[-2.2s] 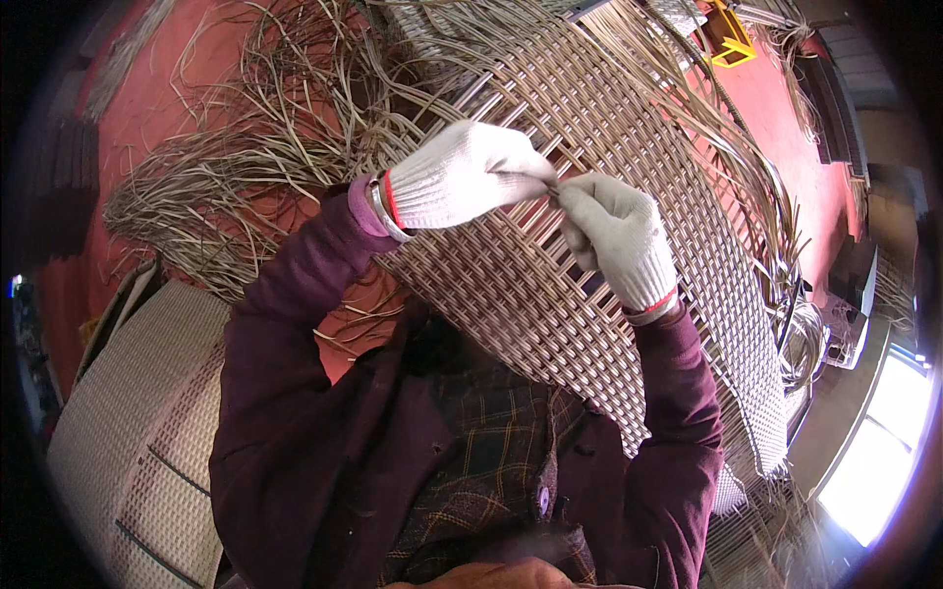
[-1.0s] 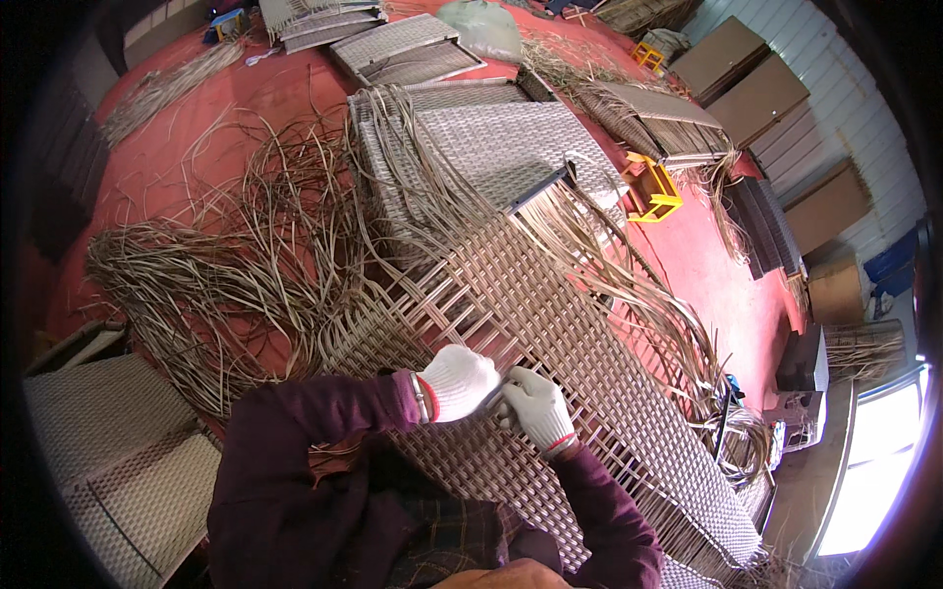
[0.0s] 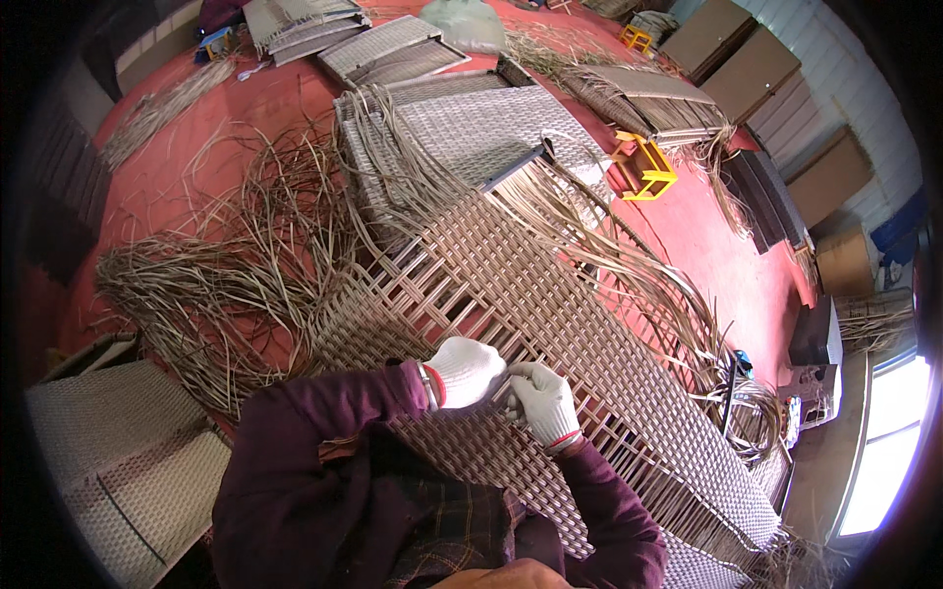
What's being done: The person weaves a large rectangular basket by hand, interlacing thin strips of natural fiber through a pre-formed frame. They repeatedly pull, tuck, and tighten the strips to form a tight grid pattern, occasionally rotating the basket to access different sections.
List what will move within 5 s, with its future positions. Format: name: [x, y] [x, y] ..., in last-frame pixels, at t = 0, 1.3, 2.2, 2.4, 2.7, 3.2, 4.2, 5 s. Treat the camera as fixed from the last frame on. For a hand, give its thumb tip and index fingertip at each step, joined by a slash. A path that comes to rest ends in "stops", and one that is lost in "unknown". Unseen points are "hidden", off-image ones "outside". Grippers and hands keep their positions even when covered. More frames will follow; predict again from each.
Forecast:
thin tan weaving strip: [505, 374] [529, 398] [548, 416] [548, 411] [573, 441] [570, 428] [588, 439] [608, 454]
left hand: [486, 378]/[485, 375] [510, 400]/[505, 398] [538, 416]/[534, 414] [539, 413]/[545, 406] [564, 438]/[572, 430] [560, 432]/[565, 429] [580, 444]/[579, 440] [594, 460]/[590, 455]
right hand: [515, 378]/[507, 372] [534, 404]/[526, 390] [553, 425]/[545, 412] [547, 422]/[538, 430] [568, 451]/[556, 456] [568, 441]/[579, 407] [584, 451]/[598, 416] [614, 464]/[634, 434]

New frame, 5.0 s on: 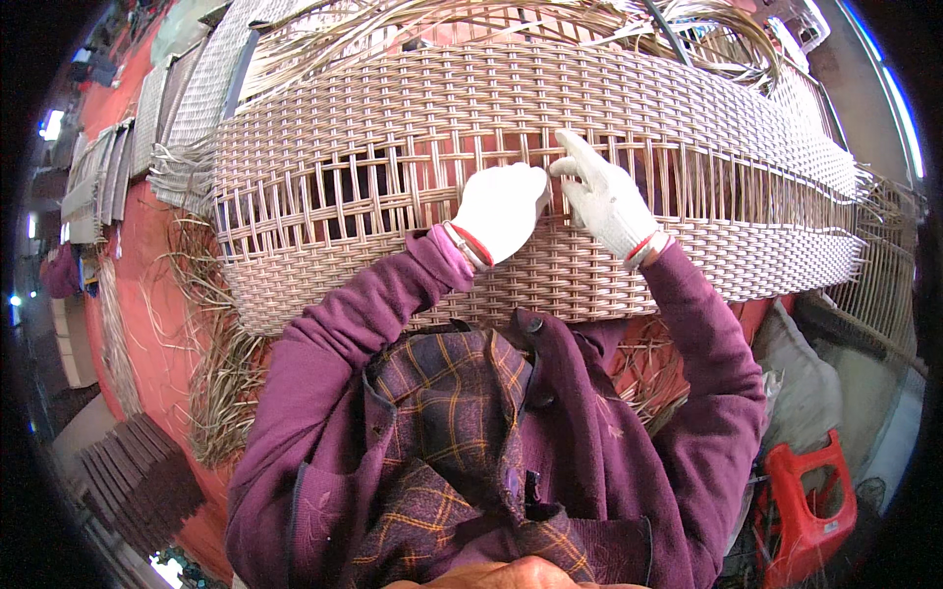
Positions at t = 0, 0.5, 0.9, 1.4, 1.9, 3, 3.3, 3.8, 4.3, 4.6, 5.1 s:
thin tan weaving strip: [551, 177] [537, 182] [543, 174] [549, 182] [580, 179] [624, 190] [625, 180] [660, 182] [695, 172] [682, 182] [686, 173]
left hand: [541, 196]/[533, 193] [523, 199]/[526, 190] [529, 191]/[534, 169] [537, 196]/[540, 183] [562, 185]/[554, 182] [610, 200]/[599, 196] [612, 183]/[617, 169] [637, 190]/[629, 185] [681, 181]/[680, 171] [671, 181]/[659, 179] [663, 196]/[655, 189]
right hand: [569, 183]/[560, 134] [550, 194]/[530, 147] [547, 198]/[532, 161] [548, 188]/[541, 169] [623, 193]/[618, 145] [628, 185]/[623, 145] [641, 180]/[634, 144] [665, 184]/[663, 148] [720, 179]/[717, 144] [707, 188]/[705, 163] [713, 176]/[712, 147]

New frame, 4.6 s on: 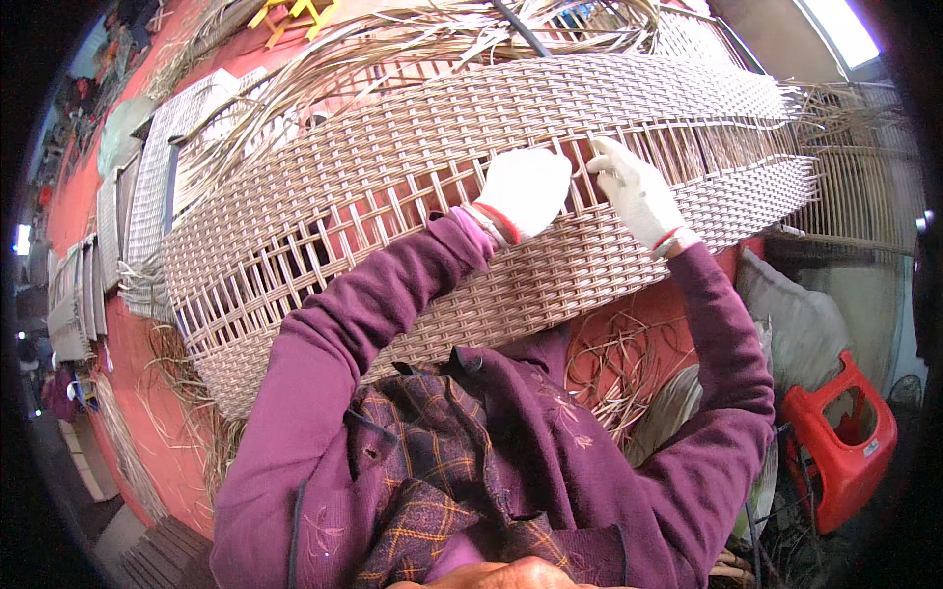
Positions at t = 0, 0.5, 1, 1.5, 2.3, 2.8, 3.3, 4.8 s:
large woven wicker panel: [501, 191] [501, 191] [501, 191] [414, 226] [376, 214] [475, 193] [500, 194] [500, 194]
thin tan weaving strip: [576, 174] [580, 163] [633, 180] [630, 172] [611, 166] [513, 197] [529, 171] [546, 183]
left hand: [564, 177]/[554, 180] [554, 196]/[546, 192] [187, 304]/[184, 292] [180, 342]/[178, 333] [165, 305]/[160, 307] [287, 189]/[287, 173] [513, 185]/[512, 166] [535, 194]/[531, 187]
right hand: [603, 170]/[595, 147] [613, 156]/[606, 127] [662, 170]/[654, 172] [641, 168]/[639, 154] [627, 171]/[626, 171] [524, 198]/[525, 198] [556, 175]/[548, 169] [562, 186]/[545, 156]

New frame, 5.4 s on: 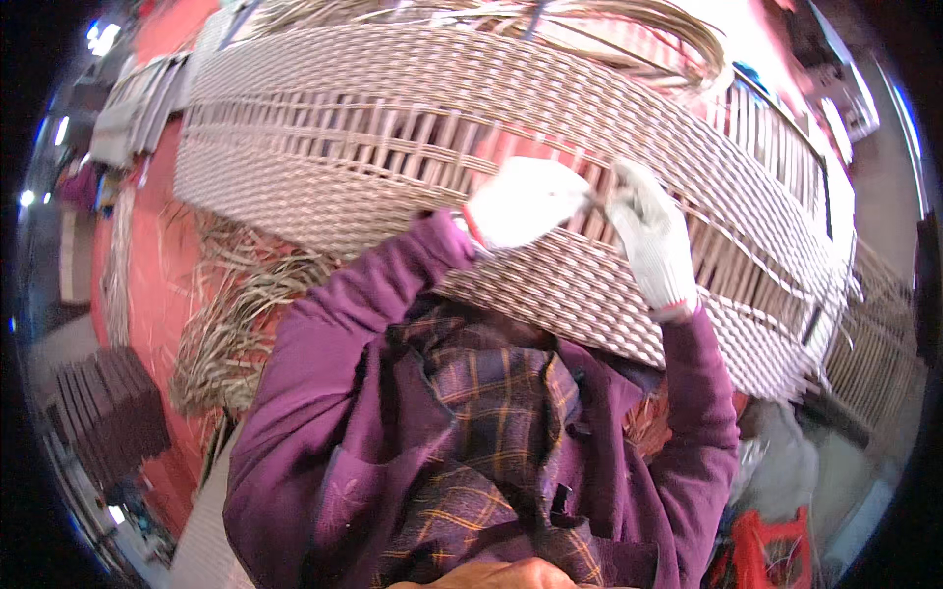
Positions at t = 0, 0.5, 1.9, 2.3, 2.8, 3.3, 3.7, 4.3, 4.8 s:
thin tan weaving strip: [595, 202] [591, 185] [645, 234] [636, 221] [632, 225] [681, 253] [659, 236] [686, 252] [714, 271]
left hand: [581, 207]/[588, 197] [575, 201]/[575, 199] [634, 228]/[636, 218] [612, 220]/[621, 212] [622, 222]/[624, 216] [672, 251]/[668, 243] [647, 235]/[643, 229] [670, 246]/[661, 241] [703, 258]/[709, 245]
right hand: [615, 208]/[612, 181] [601, 204]/[589, 169] [661, 230]/[657, 208] [652, 228]/[658, 196] [642, 232]/[643, 192] [697, 251]/[699, 232] [667, 240]/[674, 199] [708, 266]/[713, 247] [742, 277]/[746, 257]

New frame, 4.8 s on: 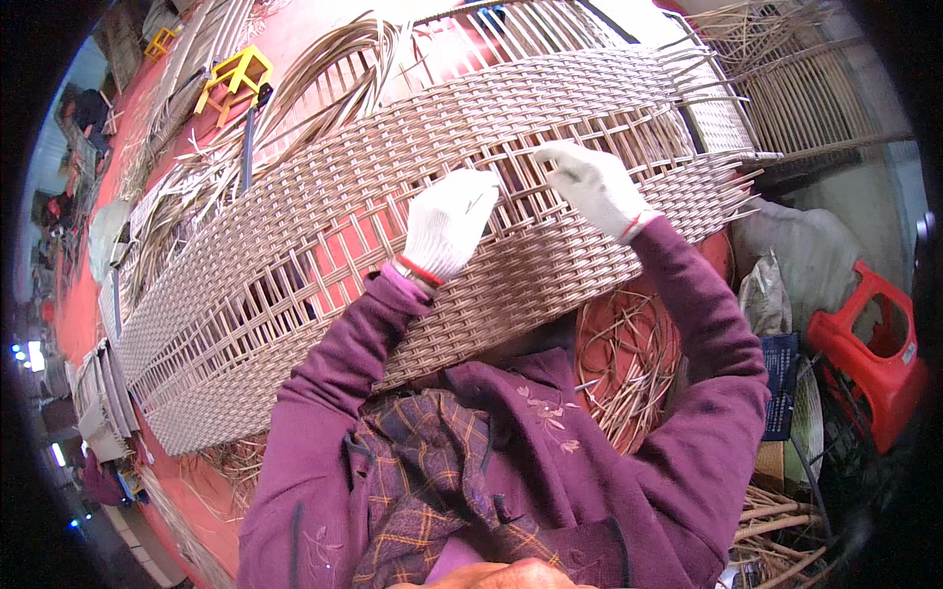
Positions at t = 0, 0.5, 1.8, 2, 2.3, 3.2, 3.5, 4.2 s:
large woven wicker panel: [390, 236] [390, 236] [390, 236] [390, 236] [390, 236] [390, 236] [388, 241] [418, 220]
thin tan weaving strip: [519, 194] [539, 186] [583, 197] [585, 191] [585, 185] [548, 199] [588, 207] [585, 194]
left hand: [496, 197]/[496, 181] [524, 194]/[515, 194] [295, 331]/[287, 324] [295, 327]/[285, 318] [303, 325]/[287, 320] [523, 222]/[538, 191] [565, 216]/[568, 208] [571, 205]/[564, 200]
right hand: [549, 173]/[536, 154] [546, 180]/[536, 165] [605, 181]/[605, 174] [608, 178]/[608, 171] [609, 177]/[608, 171] [575, 207]/[575, 205] [695, 221]/[708, 214] [644, 252]/[649, 230]

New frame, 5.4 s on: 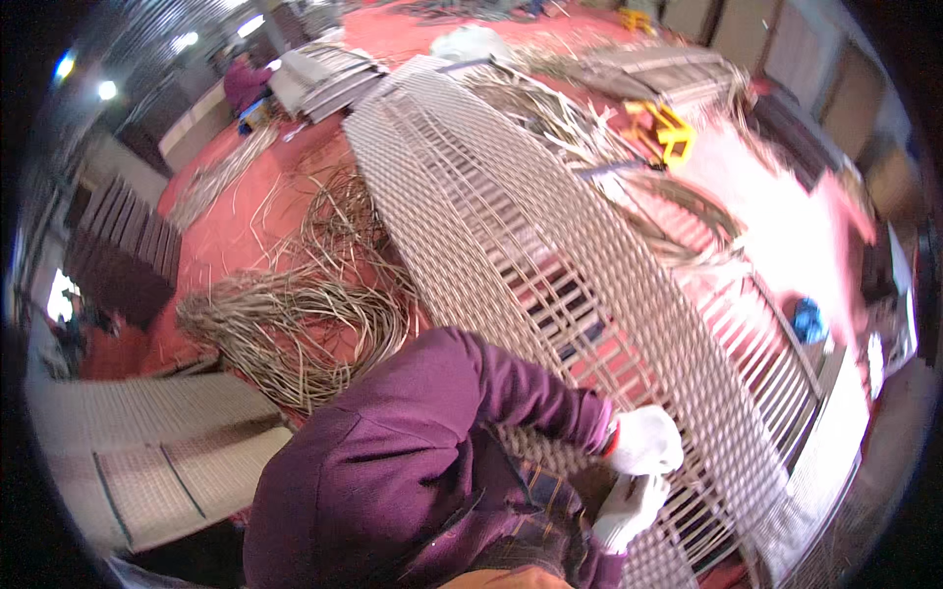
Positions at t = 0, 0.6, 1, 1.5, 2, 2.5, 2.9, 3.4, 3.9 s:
thin tan weaving strip: [663, 471] [659, 446] [653, 448] [679, 459] [651, 474] [669, 509] [655, 505] [650, 503] [688, 542]
left hand: [660, 469]/[656, 460] [639, 452]/[638, 448] [632, 454]/[641, 446] [657, 454]/[669, 449] [637, 472]/[634, 466] [663, 501]/[665, 503] [648, 495]/[649, 491] [624, 496]/[648, 496] [682, 535]/[688, 536]
right hand: [637, 469]/[650, 460] [649, 452]/[644, 462] [655, 462]/[656, 483] [685, 489]/[684, 479] [644, 481]/[649, 469] [672, 514]/[662, 514] [655, 503]/[658, 496] [672, 507]/[668, 522] [683, 549]/[689, 547]

